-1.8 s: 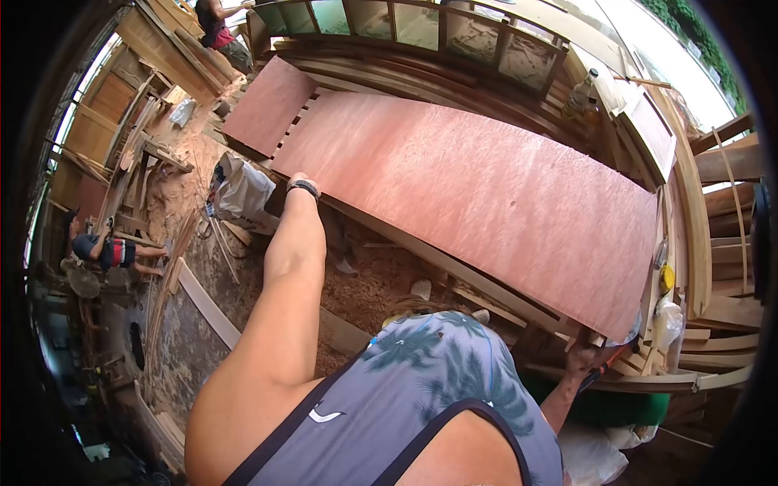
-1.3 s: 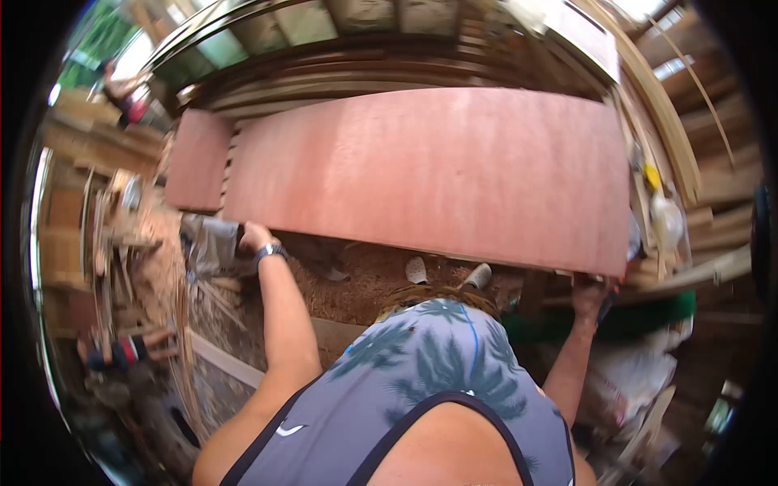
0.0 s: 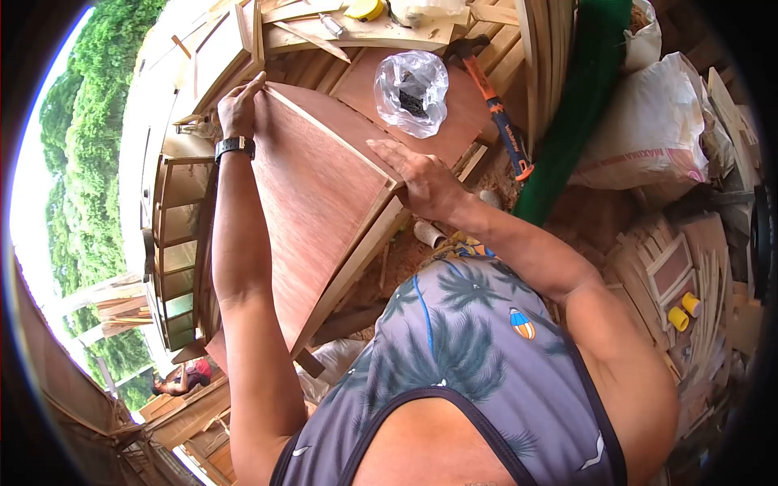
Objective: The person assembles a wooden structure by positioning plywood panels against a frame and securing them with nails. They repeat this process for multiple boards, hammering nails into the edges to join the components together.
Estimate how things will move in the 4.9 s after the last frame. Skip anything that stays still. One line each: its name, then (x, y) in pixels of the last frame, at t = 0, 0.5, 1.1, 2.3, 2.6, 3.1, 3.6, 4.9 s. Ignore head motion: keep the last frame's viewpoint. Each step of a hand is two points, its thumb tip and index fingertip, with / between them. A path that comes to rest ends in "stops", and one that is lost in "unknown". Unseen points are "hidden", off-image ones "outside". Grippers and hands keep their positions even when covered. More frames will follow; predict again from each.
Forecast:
long reddish plywood panel: (304, 200) (303, 205) (304, 203) (307, 204) (317, 205) (273, 251) stops
short plywood end board: (344, 125) (338, 124) (338, 120) (335, 121) (354, 128) (359, 160) hidden hidden
orange-handled claw hammer: (491, 100) (491, 100) (491, 100) (491, 100) (491, 100) (492, 98) (503, 115) (439, 252)
left hand: (263, 75)/(259, 82) (269, 77)/(262, 80) (267, 77)/(257, 82) (265, 77)/(255, 81) (248, 73)/(240, 80) (315, 170)/(305, 147) (339, 176)/(339, 166) (368, 178)/(364, 166)
right hand: (395, 179)/(373, 143) (394, 180)/(375, 143) (396, 175)/(373, 143) (396, 177)/(373, 143) (410, 193)/(395, 131) (484, 122)/(502, 99) (505, 150)/(514, 131) (464, 294)/(437, 239)

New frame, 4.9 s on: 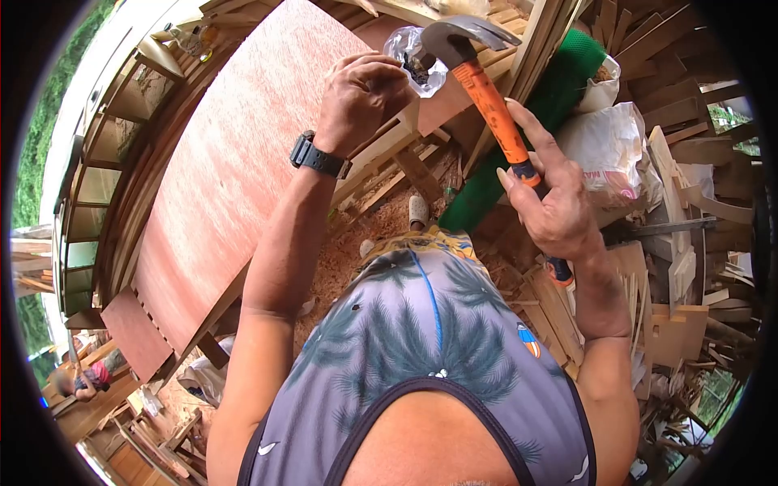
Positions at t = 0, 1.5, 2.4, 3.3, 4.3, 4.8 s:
long reddish plywood panel: (243, 158) (243, 158) (243, 158) (265, 118) (249, 141) (251, 141)
short plywood end board: hidden hidden (377, 49) (375, 32) (364, 38) (362, 42)
orange-handled claw hammer: (501, 128) (487, 123) (452, 85) (439, 83) (430, 87) (428, 87)
left hand: (401, 86)/(400, 75) (404, 94)/(403, 85) (408, 105)/(416, 83) (416, 102)/(423, 93) (407, 109)/(412, 98) (410, 105)/(413, 90)
right hand: (513, 173)/(510, 108) (513, 177)/(496, 110) (428, 127)/(434, 100) (416, 112)/(418, 93) (409, 115)/(409, 98) (409, 118)/(407, 100)

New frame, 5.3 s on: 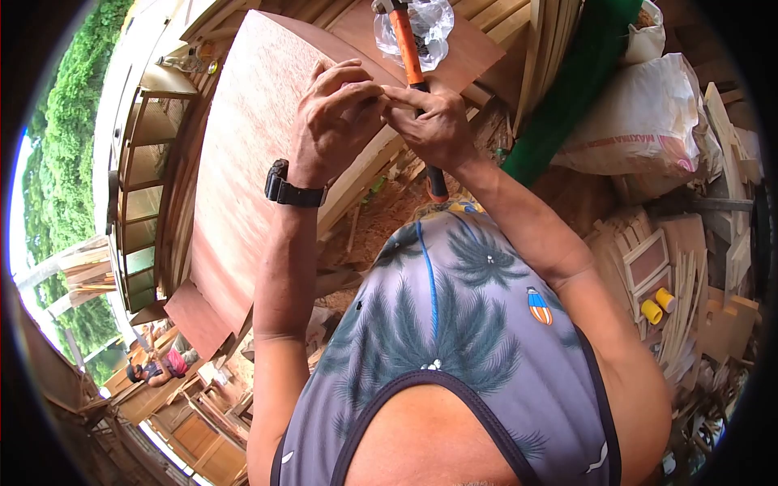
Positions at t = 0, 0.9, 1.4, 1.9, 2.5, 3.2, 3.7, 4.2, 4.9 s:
long reddish plywood panel: (249, 158) (264, 166) (262, 167) (265, 173) (264, 171) (280, 178) (272, 176) (292, 167) (278, 171)
short plywood end board: (321, 43) (335, 59) (337, 66) hidden hidden (362, 80) (313, 40) (308, 45) (297, 42)
orange-handled claw hammer: (412, 67) (411, 70) (400, 66) (437, 71) (398, 39) (328, 53) (328, 55) (324, 56) (322, 56)
small metal nail: hidden hidden (366, 108) hidden hidden (352, 97) stops
left hand: (379, 104)/(379, 92) (379, 106)/(370, 87) (372, 112)/(357, 101) (373, 107)/(363, 97) (374, 102)/(361, 97) (383, 112)/(357, 109) (373, 105)/(356, 102) (363, 141)/(367, 134) (361, 106)/(373, 100)
right hand: (389, 110)/(388, 89) (387, 110)/(385, 88) (387, 112)/(380, 91) (416, 100)/(401, 59) (424, 87)/(380, 79) (367, 61)/(337, 82) stops

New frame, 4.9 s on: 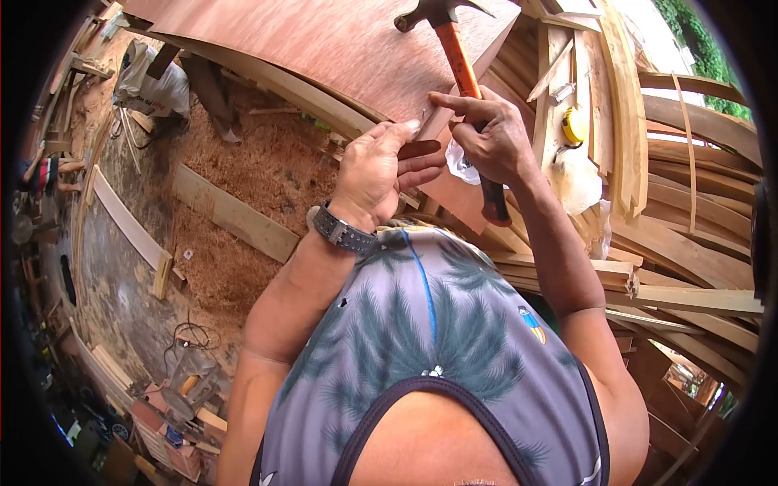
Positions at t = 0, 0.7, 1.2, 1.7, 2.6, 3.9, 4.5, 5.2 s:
long reddish plywood panel: (334, 36) (350, 41) (348, 41) (348, 36) (338, 32) (329, 30) (344, 17) (368, 6)
short plywood end board: (484, 61) hidden hidden hidden hidden (453, 93) (452, 104) (501, 15)
orange-handled claw hammer: (466, 83) (514, 129) (497, 136) (502, 119) (508, 123) (536, 113) (533, 133) (484, 300)
left hand: (413, 124)/(420, 132) (409, 126)/(416, 132) (410, 123)/(417, 129) (411, 124)/(418, 131) (418, 126)/(418, 139) (440, 121)/(441, 116) (443, 126)/(445, 120) (459, 216)/(457, 210)
right hand: (461, 120)/(436, 97) (562, 212)/(529, 147) (553, 209)/(515, 148) (551, 206)/(513, 137) (556, 201)/(521, 131) (569, 203)/(536, 123) (558, 203)/(549, 126) (461, 295)/(465, 299)

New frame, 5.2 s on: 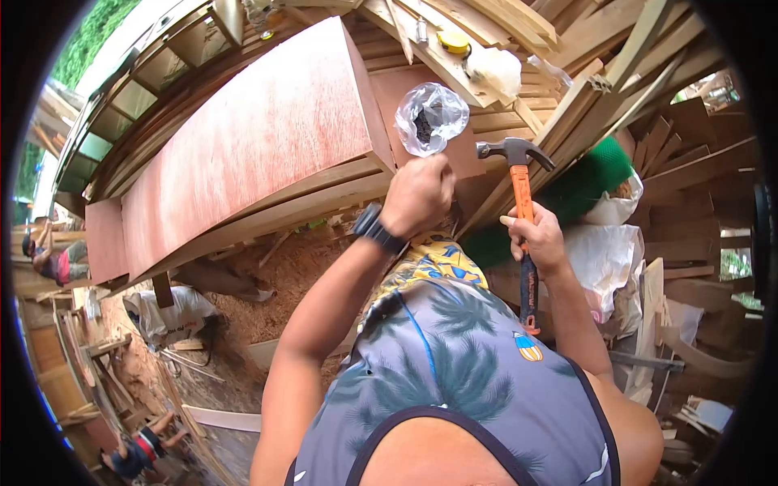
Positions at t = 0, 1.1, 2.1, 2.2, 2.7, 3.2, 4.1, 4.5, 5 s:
orange-handled claw hammer: (523, 204) (498, 110) (387, 22) (382, 11) (357, 9) (342, 11) (355, 11) stops
left hand: (450, 175)/(446, 174) (414, 55)/(412, 58) (330, 18)/(334, 16) (329, 19)/(333, 17) (330, 20)/(334, 17) (331, 26)/(334, 22) (326, 26)/(331, 19) stops
right hand: (506, 217)/(512, 217) (484, 125)/(489, 124) (367, 45)/(379, 35) (362, 37)/(375, 26) (351, 22)/(361, 1) (357, 24)/(338, 1) (364, 26)/outside stops

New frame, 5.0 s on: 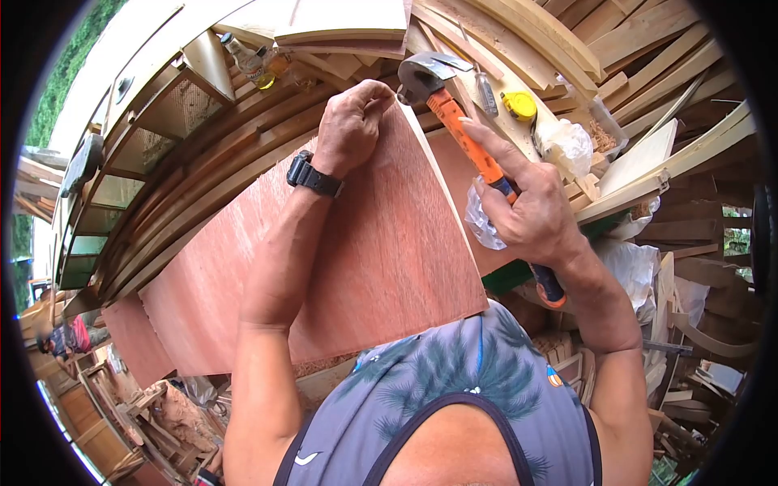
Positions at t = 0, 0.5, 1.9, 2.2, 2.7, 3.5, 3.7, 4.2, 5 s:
long reddish plywood panel: (334, 249) (334, 249) (334, 249) (334, 249) (345, 244) (349, 240) (351, 238) (349, 236) (342, 242)
short plywood end board: (445, 188) (445, 188) (445, 188) (445, 188) (429, 140) (430, 132) (429, 131) (428, 129) (443, 146)
orange-handled claw hammer: (474, 148) (470, 145) (462, 144) (469, 138) (454, 140) (450, 141) (449, 141) (446, 139) (470, 141)
right hand: (495, 186)/(472, 121) (495, 182)/(468, 117) (484, 180)/(454, 115) (483, 170)/(459, 118) (438, 170)/(440, 150) (436, 174)/(434, 152) (438, 174)/(434, 152) (435, 174)/(433, 151) (461, 179)/(460, 145)

